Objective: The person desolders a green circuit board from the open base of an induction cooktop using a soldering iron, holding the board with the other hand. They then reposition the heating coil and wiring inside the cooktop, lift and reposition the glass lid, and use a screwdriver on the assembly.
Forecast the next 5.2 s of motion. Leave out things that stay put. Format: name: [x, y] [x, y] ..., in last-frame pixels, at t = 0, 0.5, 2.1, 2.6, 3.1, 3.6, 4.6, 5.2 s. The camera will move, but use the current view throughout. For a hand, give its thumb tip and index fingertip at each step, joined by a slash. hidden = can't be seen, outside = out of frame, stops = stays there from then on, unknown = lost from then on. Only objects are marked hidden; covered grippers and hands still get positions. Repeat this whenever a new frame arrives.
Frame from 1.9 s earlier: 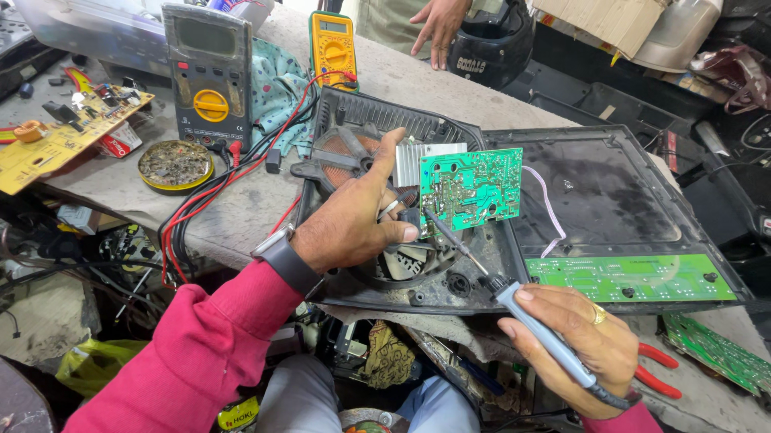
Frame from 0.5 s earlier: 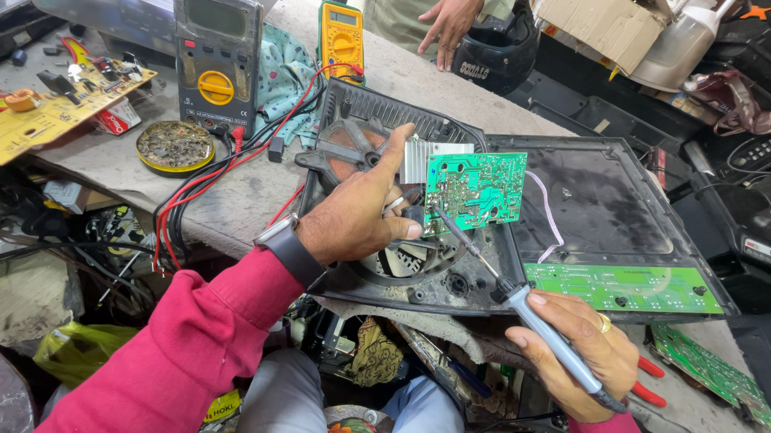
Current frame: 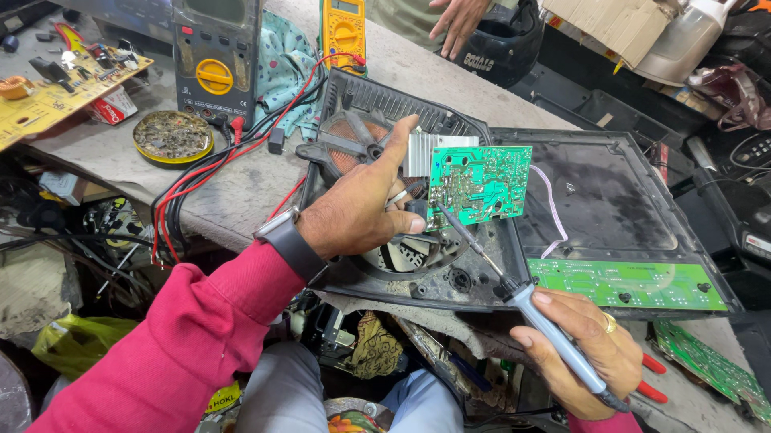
soldering iron with blue-grey handle: [535, 315] [530, 314] outside outside hidden hidden hidden hidden
green circuit board with heatsink: [476, 183] [476, 182] [517, 241] [496, 243] [495, 228] [488, 218] [452, 213] [454, 221]
left hand: [417, 226]/[408, 114] [413, 226]/[405, 119] [486, 301]/[496, 239] [433, 288]/[424, 180] [426, 272]/[423, 162] [422, 253]/[433, 157] [406, 240]/[415, 194] [412, 244]/[422, 191]
right hand: [514, 325]/[542, 297] [511, 325]/[537, 294] outside outside [579, 399]/[583, 399] [513, 196]/[521, 173] [472, 192]/[470, 170] [466, 211]/[475, 180]

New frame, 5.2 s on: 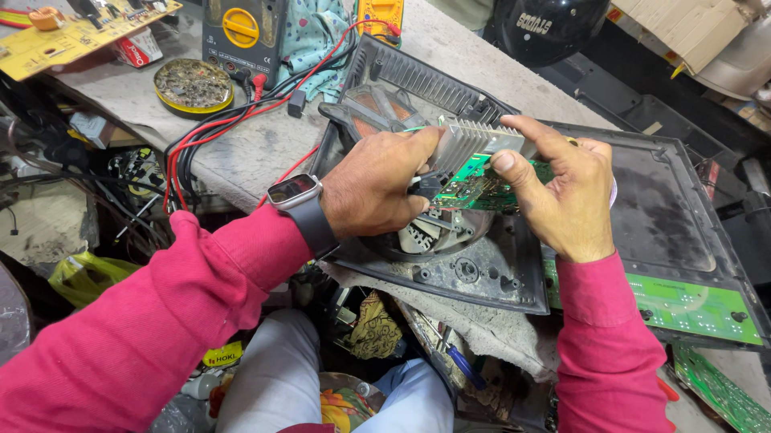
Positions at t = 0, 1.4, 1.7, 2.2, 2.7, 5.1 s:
green circuit board with heatsink: [477, 176] [491, 213] [487, 216] [479, 197] [399, 84] [437, 111]
round copper heating coil: [379, 118] [414, 136] [411, 132] [418, 69] outside hidden
left hand: [421, 199]/[441, 133] [423, 104]/[399, 73] [409, 88]/[399, 71] outside outside unknown
right hand: [494, 162]/[511, 126] [522, 240]/[515, 195] [517, 251]/[508, 205] [508, 226]/[500, 191] [391, 99]/[401, 68] [490, 128]/[499, 114]

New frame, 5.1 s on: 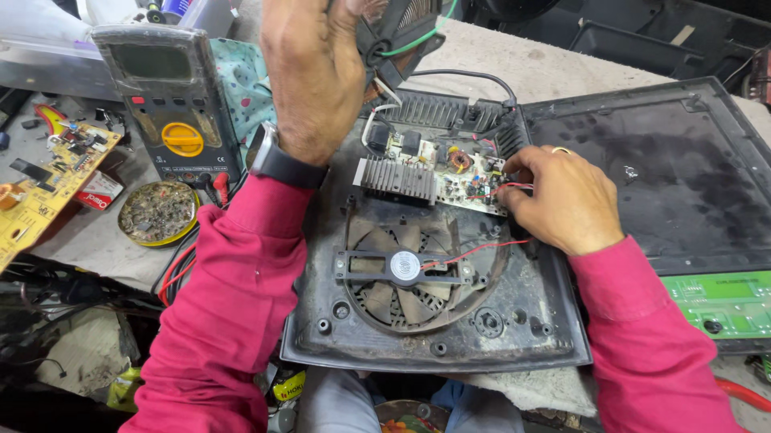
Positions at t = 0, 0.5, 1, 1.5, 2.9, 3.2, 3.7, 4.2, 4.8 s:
green circuit board with heatsink: [436, 172] [392, 161] [385, 184] [394, 183] [465, 191] stops
round copper heating coil: hidden [351, 36] [345, 47] [371, 51] [408, 92] [427, 108] [424, 128] [417, 169] [415, 180]
right hand: [506, 193]/[512, 170] [392, 214]/[393, 169] [383, 233]/[375, 197] [391, 226]/[381, 200] [474, 125]/[471, 104] [507, 155]/[499, 143] [500, 173]/[486, 165] [492, 172]/[482, 162] [489, 180]/[486, 171]

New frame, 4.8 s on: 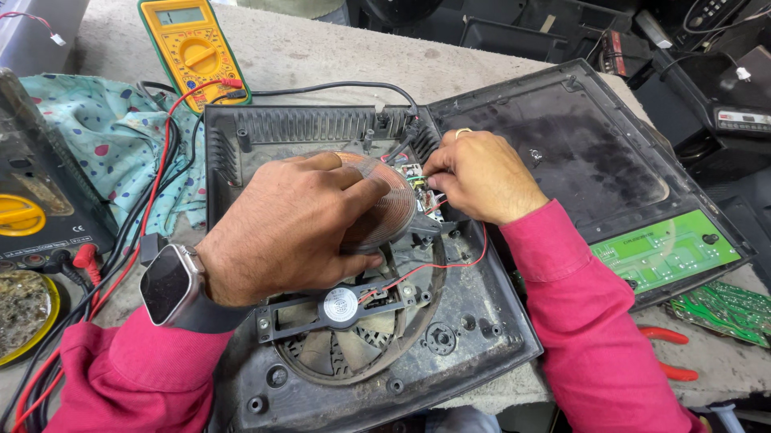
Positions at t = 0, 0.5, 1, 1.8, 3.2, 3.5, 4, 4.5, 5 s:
round copper heating coil: [361, 202] [372, 182] [351, 196] [328, 199] [317, 210] [317, 220] [368, 244] [434, 221] [459, 232]
left hand: [372, 262]/[378, 191] [360, 206]/[375, 188] [329, 212]/[316, 193] [331, 256]/[336, 216] [355, 229]/[331, 219] [345, 210]/[332, 200] [310, 250]/[280, 218] [343, 310]/[349, 288] [382, 318]/[382, 311]
right hand: [434, 183]/[429, 174] [434, 190]/[430, 177] [411, 186]/[416, 175] [407, 118]/[416, 123] [356, 103]/[359, 92] [357, 105]/[356, 96] [434, 186]/[433, 184] [482, 190]/[481, 159] [502, 207]/[491, 187]

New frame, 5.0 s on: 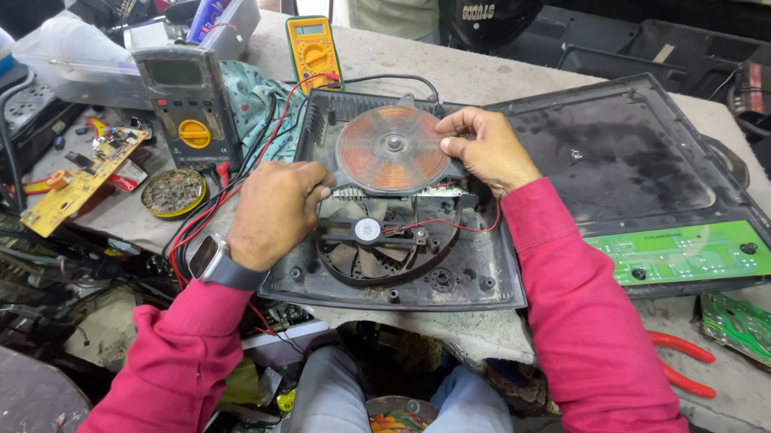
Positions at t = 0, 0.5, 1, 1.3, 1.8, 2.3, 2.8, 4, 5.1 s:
round copper heating coil: [393, 147] [399, 121] [398, 122] [390, 143] [396, 157] [398, 156] [393, 158] [388, 166] [376, 155]
left hand: [323, 186]/[324, 183] [338, 156]/[345, 142] [351, 183]/[353, 150] [336, 187]/[339, 151] [333, 186]/[332, 169] [335, 181]/[337, 159] [330, 187]/[332, 172] [327, 191]/[328, 178] [231, 222]/[232, 219]
right hand: [437, 140]/[433, 126] [463, 93]/[447, 98] [457, 100]/[456, 81] [428, 150]/[436, 122] [437, 168]/[445, 144] [435, 166]/[454, 151] [428, 160]/[437, 133] [426, 160]/[433, 142] [617, 118]/[617, 122]

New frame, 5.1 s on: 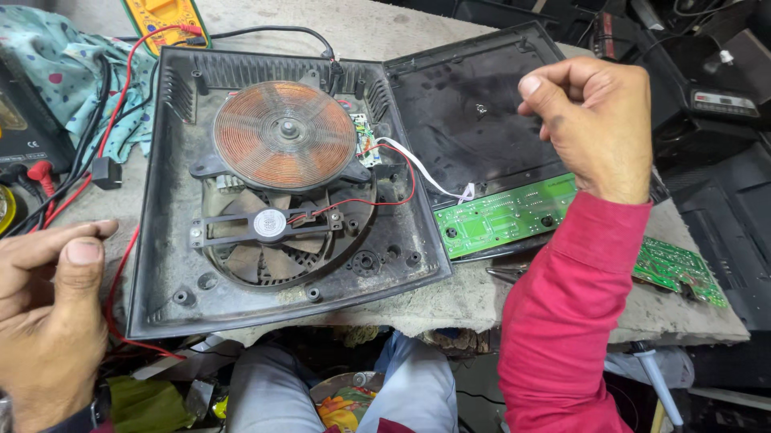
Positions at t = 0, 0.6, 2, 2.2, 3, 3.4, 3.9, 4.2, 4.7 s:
black glass cooktop lid: [488, 138] [488, 138] [488, 138] [488, 138] [488, 138] [488, 138] [509, 145] [566, 149] [403, 172]
left hand: [92, 242]/[94, 237] [75, 225]/[67, 218] [51, 313]/[42, 306] [8, 335]/outside outside outside outside/[75, 407] [40, 417]/[28, 398] [571, 383]/[459, 101]
right hand: [535, 70]/[534, 74] [603, 110]/[594, 126] unknown

